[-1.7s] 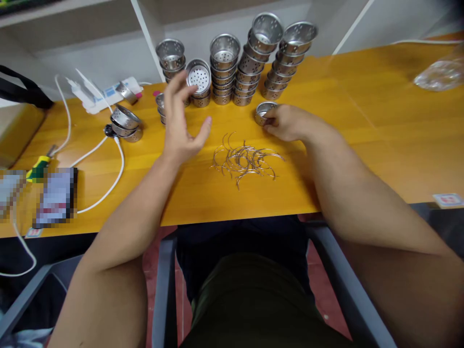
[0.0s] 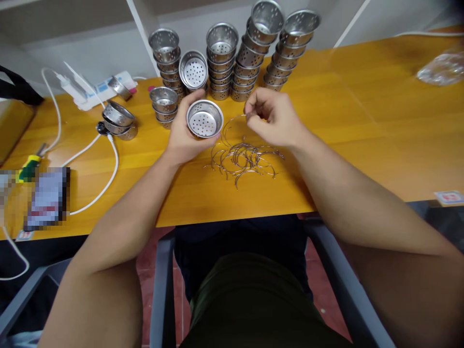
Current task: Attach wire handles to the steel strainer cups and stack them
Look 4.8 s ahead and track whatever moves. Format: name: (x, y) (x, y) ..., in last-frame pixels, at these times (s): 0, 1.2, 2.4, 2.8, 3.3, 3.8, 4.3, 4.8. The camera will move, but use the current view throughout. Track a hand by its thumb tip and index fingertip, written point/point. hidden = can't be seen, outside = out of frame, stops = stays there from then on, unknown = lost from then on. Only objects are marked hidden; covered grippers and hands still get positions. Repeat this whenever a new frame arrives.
perforated steel strainer cup: (204, 120) (218, 135) (210, 120) (217, 127) (220, 130) (222, 131) (215, 129) (214, 128)
curved wire handle: (231, 121) (235, 122) (236, 110) (225, 116) (225, 117) (226, 122) (220, 130) (219, 130)
left hand: (222, 139)/(202, 91) (229, 159)/(222, 121) (219, 136)/(211, 113) (225, 147)/(219, 111) (229, 153)/(224, 112) (233, 157)/(226, 115) (229, 148)/(221, 117) (227, 147)/(221, 115)
right hand: (233, 118)/(242, 117) (227, 131)/(228, 126) (230, 115)/(237, 111) (221, 123)/(228, 118) (221, 121)/(227, 122) (218, 124)/(226, 123) (220, 137)/(228, 130) (218, 138)/(228, 131)

